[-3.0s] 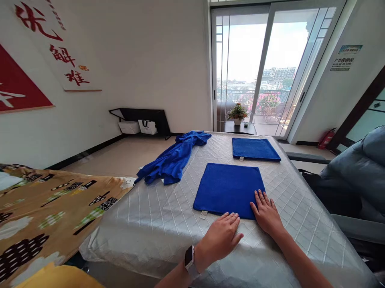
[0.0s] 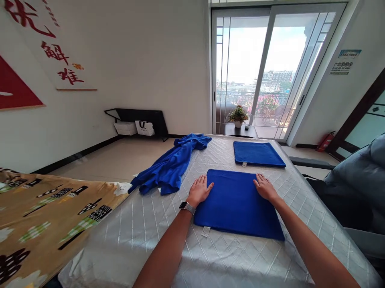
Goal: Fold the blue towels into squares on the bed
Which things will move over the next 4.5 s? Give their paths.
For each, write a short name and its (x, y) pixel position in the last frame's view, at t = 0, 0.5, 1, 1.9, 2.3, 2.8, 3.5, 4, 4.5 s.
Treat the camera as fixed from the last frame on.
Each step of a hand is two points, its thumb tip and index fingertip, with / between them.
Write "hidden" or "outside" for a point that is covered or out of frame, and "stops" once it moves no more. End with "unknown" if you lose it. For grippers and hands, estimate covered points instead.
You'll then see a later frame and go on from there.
left hand: (213, 184)/(207, 176) (227, 186)/(223, 178) (255, 182)/(249, 175) (218, 176)/(212, 169) (218, 175)/(212, 169) (227, 182)/(227, 183) (231, 185)/(225, 176) (207, 180)/(208, 174) (240, 202)/(241, 191)

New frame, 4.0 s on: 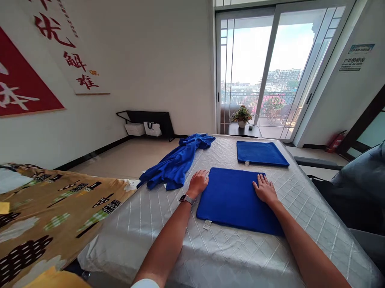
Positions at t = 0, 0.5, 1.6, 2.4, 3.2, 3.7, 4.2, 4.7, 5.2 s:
left hand: (209, 177)/(210, 172) (240, 198)/(242, 188) (247, 202)/(249, 193) (219, 184)/(217, 186) (223, 187)/(217, 194) (244, 207)/(247, 205) (204, 182)/(200, 187) (243, 205)/(247, 199) (212, 180)/(211, 182)
right hand: (254, 182)/(258, 175) (256, 195)/(261, 185) (261, 196)/(260, 189) (265, 200)/(261, 197) (263, 202)/(258, 201) stops

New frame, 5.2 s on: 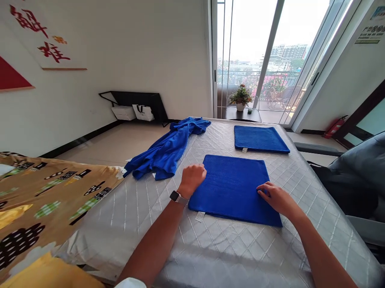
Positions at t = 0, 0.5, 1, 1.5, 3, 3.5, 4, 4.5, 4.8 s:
left hand: (205, 170)/(205, 172) (242, 191)/(237, 177) (213, 170)/(206, 162) (214, 171)/(207, 161) (245, 166)/(242, 159) (217, 162)/(212, 155) (216, 161)/(211, 154) (256, 181)/(250, 171) (215, 176)/(207, 167)
right hand: (260, 190)/(256, 191) (253, 186)/(258, 175) (254, 185)/(259, 175) (255, 179)/(263, 172) (255, 167)/(260, 160) (255, 167)/(260, 161) unknown

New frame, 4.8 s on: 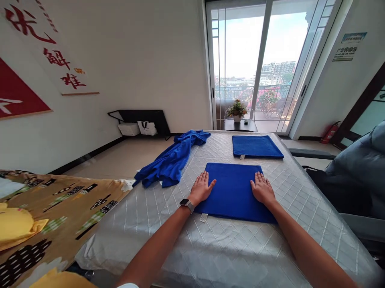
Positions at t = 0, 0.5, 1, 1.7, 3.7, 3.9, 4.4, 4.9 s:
blue towel: (233, 190) (233, 190) (233, 190) (235, 191) (286, 220) (266, 191) (261, 116) (255, 141)
left hand: (217, 181)/(209, 173) (213, 181)/(208, 172) (254, 211)/(250, 194) (202, 217)/(205, 212) (200, 175)/(210, 180) (223, 145)/(226, 149) (234, 117)/(235, 117) (233, 154)/(237, 152)
right hand: (252, 181)/(256, 174) (254, 196)/(259, 185) (255, 198)/(259, 186) (267, 223)/(262, 219) unknown

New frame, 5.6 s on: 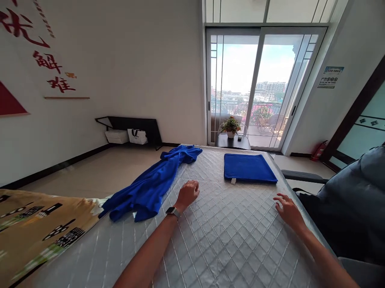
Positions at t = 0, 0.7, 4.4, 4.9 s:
blue towel: (152, 184) (150, 183) (284, 213) (270, 234)
left hand: (195, 189)/(198, 190) (157, 199)/(153, 194) (183, 159)/(182, 160) (155, 170)/(157, 166)
right hand: (277, 203)/(272, 199) (308, 214)/(299, 207) unknown

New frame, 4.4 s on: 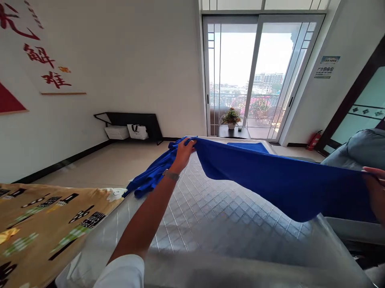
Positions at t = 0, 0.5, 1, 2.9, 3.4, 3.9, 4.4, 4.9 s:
blue towel: (280, 178) (270, 190) (255, 182) (248, 225) (254, 231) (246, 233) (239, 210) (241, 203)
left hand: (196, 141)/(195, 142) (180, 145)/(179, 145) (161, 140)/(157, 145) (165, 153)/(165, 156) (121, 180)/(116, 187) (181, 180)/(177, 184) (187, 175)/(184, 177) (197, 173)/(197, 170)

